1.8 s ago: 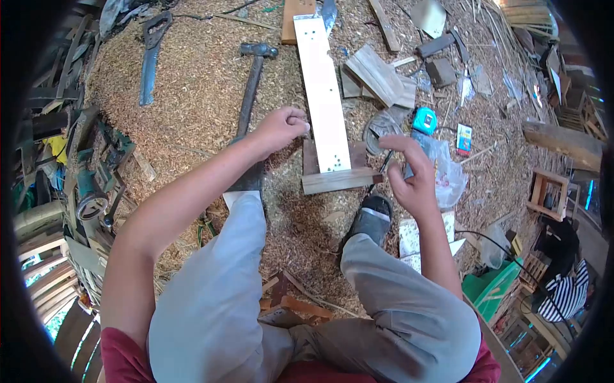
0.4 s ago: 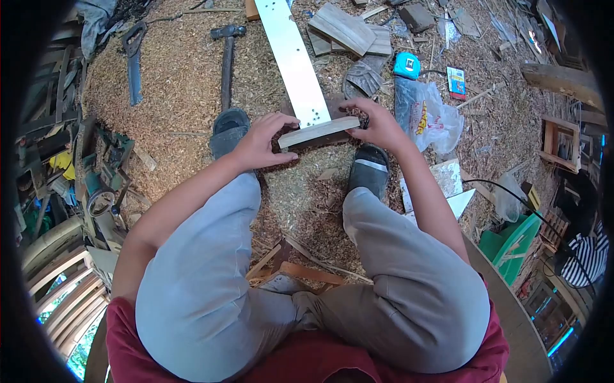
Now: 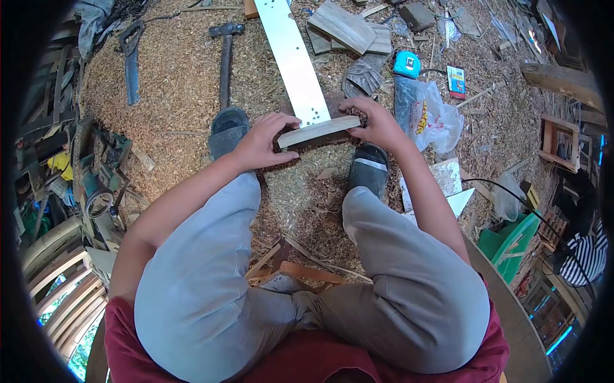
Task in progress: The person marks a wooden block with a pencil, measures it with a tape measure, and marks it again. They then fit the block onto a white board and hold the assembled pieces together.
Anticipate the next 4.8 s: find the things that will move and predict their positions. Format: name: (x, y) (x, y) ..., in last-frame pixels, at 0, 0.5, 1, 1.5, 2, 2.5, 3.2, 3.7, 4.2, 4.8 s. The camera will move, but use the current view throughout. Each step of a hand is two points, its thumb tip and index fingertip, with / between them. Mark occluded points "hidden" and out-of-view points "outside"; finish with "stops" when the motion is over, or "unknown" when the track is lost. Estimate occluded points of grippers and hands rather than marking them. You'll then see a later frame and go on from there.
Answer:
translucent plastic bag: (434, 119) (434, 119) (434, 119) (434, 119) (434, 119) (434, 119) (424, 117) (411, 109) (402, 113) (415, 111)
left hand: (295, 156)/(299, 123) (295, 155)/(300, 123) (295, 155)/(300, 123) (295, 154)/(301, 124) (295, 152)/(301, 123) (292, 160)/(298, 120) (311, 102)/(313, 86) (372, 127)/(389, 110) (387, 95)/(385, 81) (406, 100)/(423, 86)
right hand: (351, 130)/(343, 108) (351, 130)/(344, 111) (352, 130)/(345, 113) (351, 129)/(346, 113) (352, 130)/(345, 113) (355, 129)/(348, 102) (440, 123)/(451, 125) (401, 136)/(397, 117) (417, 130)/(417, 129) (417, 112)/(417, 115)

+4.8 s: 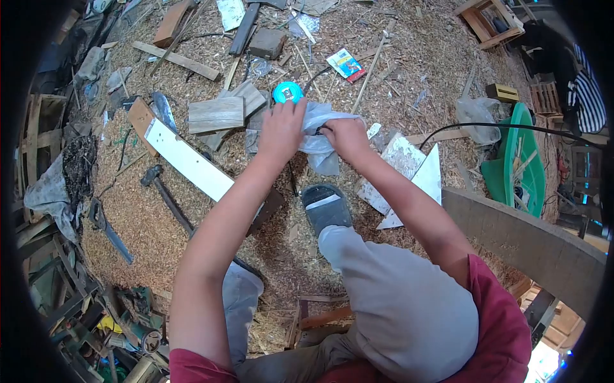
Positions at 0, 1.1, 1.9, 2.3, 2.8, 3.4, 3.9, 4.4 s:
small metal nail: hidden (392, 155) hidden hidden hidden outside outside outside
left hand: (302, 132)/(304, 108) (238, 182)/(246, 130) unknown
right hand: (323, 131)/(326, 131) (408, 158)/(403, 153) unknown

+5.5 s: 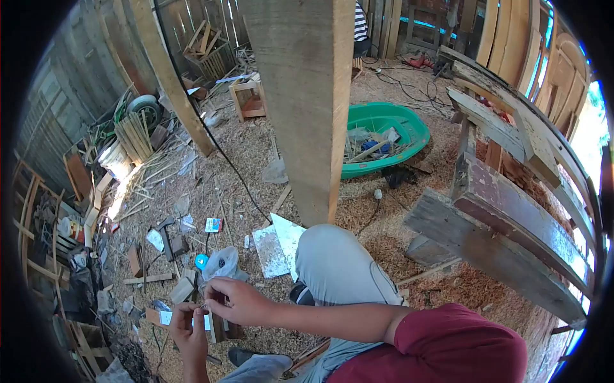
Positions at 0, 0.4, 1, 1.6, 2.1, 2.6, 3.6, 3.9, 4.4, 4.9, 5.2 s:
left hand: (197, 309)/(197, 309) (188, 314)/(189, 315) (158, 351)/(159, 350) (159, 359)/(159, 358) (162, 352)/(160, 350) (198, 343)/(195, 339) (203, 333)/(203, 332) (201, 330)/(202, 331) (205, 326)/(208, 325) (209, 327)/(211, 327) (211, 327)/(213, 327)
right hand: (208, 303)/(212, 298) (201, 298)/(205, 298) (201, 321)/(196, 317) (201, 346)/(203, 344) (213, 328)/(212, 323) (227, 324)/(230, 323) (229, 321)/(230, 323) (217, 330)/(214, 326) (210, 332)/(196, 330) (214, 332)/(199, 332) (212, 324)/(205, 326)

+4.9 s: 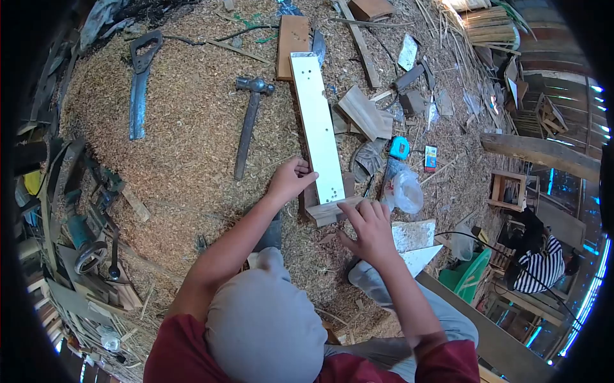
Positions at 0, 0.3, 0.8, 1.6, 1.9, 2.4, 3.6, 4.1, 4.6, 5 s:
long white board: (319, 127) (319, 127) (318, 127) (319, 128) (319, 128) (323, 121) (580, 153) (407, 227) (375, 254) (395, 248)
flat wooden block: (334, 212) (334, 212) (333, 212) (330, 212) (331, 212) (334, 209) outside (455, 353) (507, 327) (505, 270)
left hand: (317, 175)/(307, 166) (318, 179)/(308, 171) (318, 178)/(308, 169) (321, 175)/(315, 161) (321, 177)/(317, 161) (324, 157)/(313, 165) unknown
right hand: (345, 234)/(342, 206) (348, 215)/(344, 203) (343, 210)/(339, 205) (344, 209)/(336, 202) (345, 214)/(335, 203) (348, 215)/(333, 202) unknown

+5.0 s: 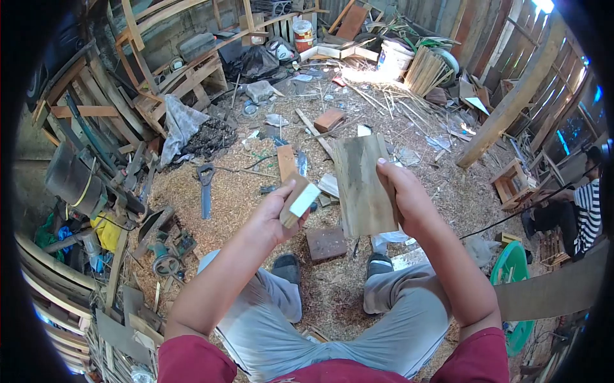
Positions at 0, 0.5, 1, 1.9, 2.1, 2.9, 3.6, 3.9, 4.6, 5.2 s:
long white board: (299, 201) (312, 179) (307, 179) (322, 202) (332, 212) (328, 219) (329, 218) (329, 215) (320, 206) (309, 190)
flat wooden block: (365, 186) (353, 180) (330, 196) (318, 249) (327, 257) (328, 263) (327, 263) (328, 261) (325, 250) (349, 242)
small metal nail: hidden hidden hidden (350, 197) (345, 200) (344, 223) (340, 222) (344, 213) (334, 250) hidden
left hand: (293, 179)/(301, 187) (301, 181)/(311, 184) (298, 194)/(318, 188) (306, 195)/(321, 199) (317, 204)/(333, 209) (318, 206)/(333, 210) (316, 206)/(331, 210) (313, 204)/(332, 210) (303, 197)/(322, 200) (295, 191)/(301, 195)
right hand: (378, 161)/(364, 175) (374, 164)/(359, 168) (337, 201)/(339, 187) (358, 186)/(358, 184) (348, 200)/(348, 194) (342, 216)/(343, 213) (341, 220)/(343, 216) (348, 200)/(348, 202) (329, 260)/(344, 244) (380, 218)/(370, 213)

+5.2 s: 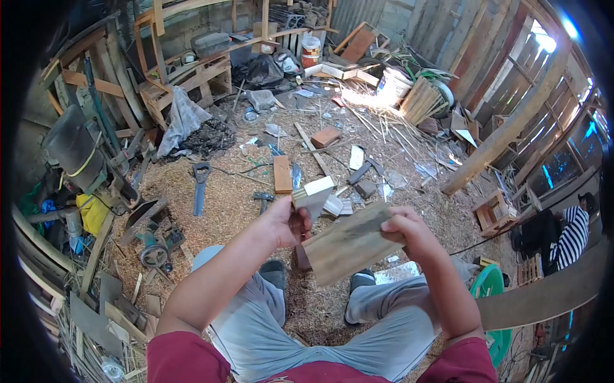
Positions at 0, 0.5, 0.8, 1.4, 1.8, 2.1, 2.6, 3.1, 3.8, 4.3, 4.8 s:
long white board: (314, 196) (313, 194) (320, 192) (317, 196) (331, 203) stops
flat wooden block: (353, 243) (358, 243) (361, 229) (356, 222) (344, 234) stops
left hand: (300, 196)/(307, 200) (309, 192)/(314, 201) (322, 193)/(336, 202) (320, 196)/(334, 209) (328, 202)/(343, 215) stops
right hand: (382, 222)/(373, 219) (398, 212)/(383, 224) (413, 202)/(388, 213) (403, 200)/(380, 198) (383, 203)/(368, 213) stops

